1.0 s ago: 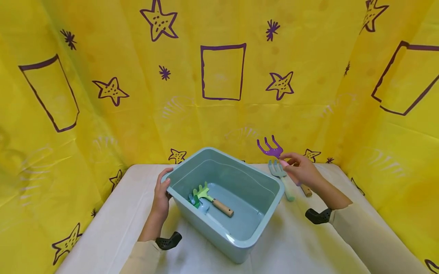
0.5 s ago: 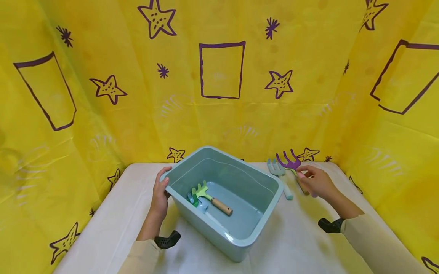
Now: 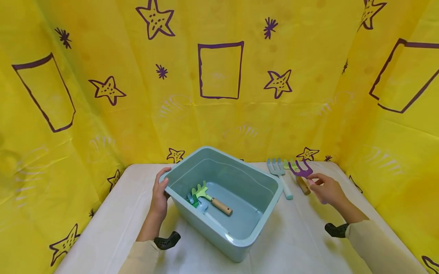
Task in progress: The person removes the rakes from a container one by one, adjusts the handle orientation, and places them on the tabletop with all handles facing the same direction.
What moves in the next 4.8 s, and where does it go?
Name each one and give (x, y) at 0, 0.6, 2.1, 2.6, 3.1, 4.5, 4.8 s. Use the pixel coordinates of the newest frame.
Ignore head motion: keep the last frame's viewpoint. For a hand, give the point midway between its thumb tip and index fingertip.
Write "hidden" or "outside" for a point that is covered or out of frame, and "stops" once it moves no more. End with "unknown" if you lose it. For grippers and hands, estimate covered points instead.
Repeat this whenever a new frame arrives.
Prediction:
purple rake with pink handle: (311, 183) (322, 185) (319, 183) (320, 180) stops
right hand: (308, 183) (322, 188) (326, 198) (326, 195) (327, 186) (272, 128) (255, 130)

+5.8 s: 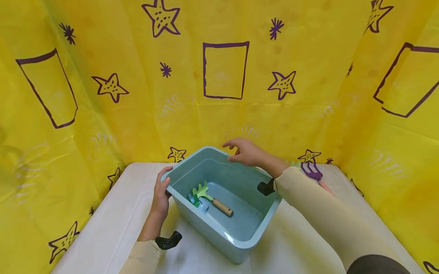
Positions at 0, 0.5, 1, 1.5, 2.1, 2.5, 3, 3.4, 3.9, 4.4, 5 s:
light green rake with wooden handle: (213, 201) (213, 201) (213, 201) (213, 201) (213, 199) (215, 192) (216, 191) (217, 193) (219, 195) (215, 187) (214, 175)
right hand: (222, 154) (208, 164) (201, 179) (205, 197) (210, 211) (209, 199) (216, 194) (221, 203) (223, 202) (219, 193) (216, 180)

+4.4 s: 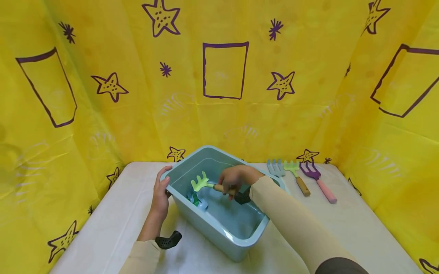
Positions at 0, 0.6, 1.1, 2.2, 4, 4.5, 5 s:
light green rake with wooden handle: (215, 186) (214, 175) (223, 157) (289, 163) (343, 192) (347, 197) (348, 200)
right hand: (218, 192) (216, 179) (224, 164) (287, 166) (346, 195) (351, 204) (353, 210)

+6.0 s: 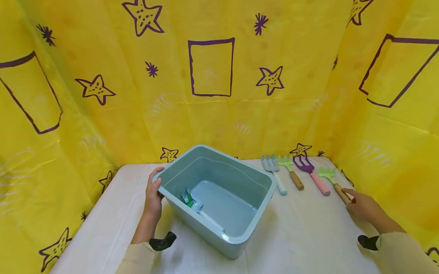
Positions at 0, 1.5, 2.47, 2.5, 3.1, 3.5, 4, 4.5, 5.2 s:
right hand: (346, 200) (315, 164) (270, 141) (268, 141) (240, 144) (222, 150) (204, 158) (191, 172) (188, 199)

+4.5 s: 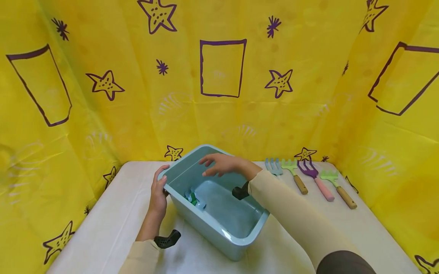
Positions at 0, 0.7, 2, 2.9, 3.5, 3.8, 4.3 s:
light blue rake with mint handle: (205, 212) (205, 212) (213, 207) (217, 197) (216, 188) (216, 182) (226, 166)
right hand: (198, 171) (194, 198) (209, 212) (214, 203) (214, 192) (214, 184) (223, 169)

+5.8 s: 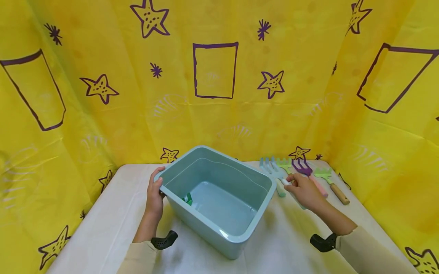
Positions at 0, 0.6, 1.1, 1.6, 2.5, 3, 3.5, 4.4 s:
light blue rake with mint handle: (287, 184) (299, 215) (297, 228) (295, 227) (292, 224) stops
right hand: (284, 186) (296, 216) (298, 233) (294, 232) (293, 222) (285, 194) (273, 172) (222, 143)

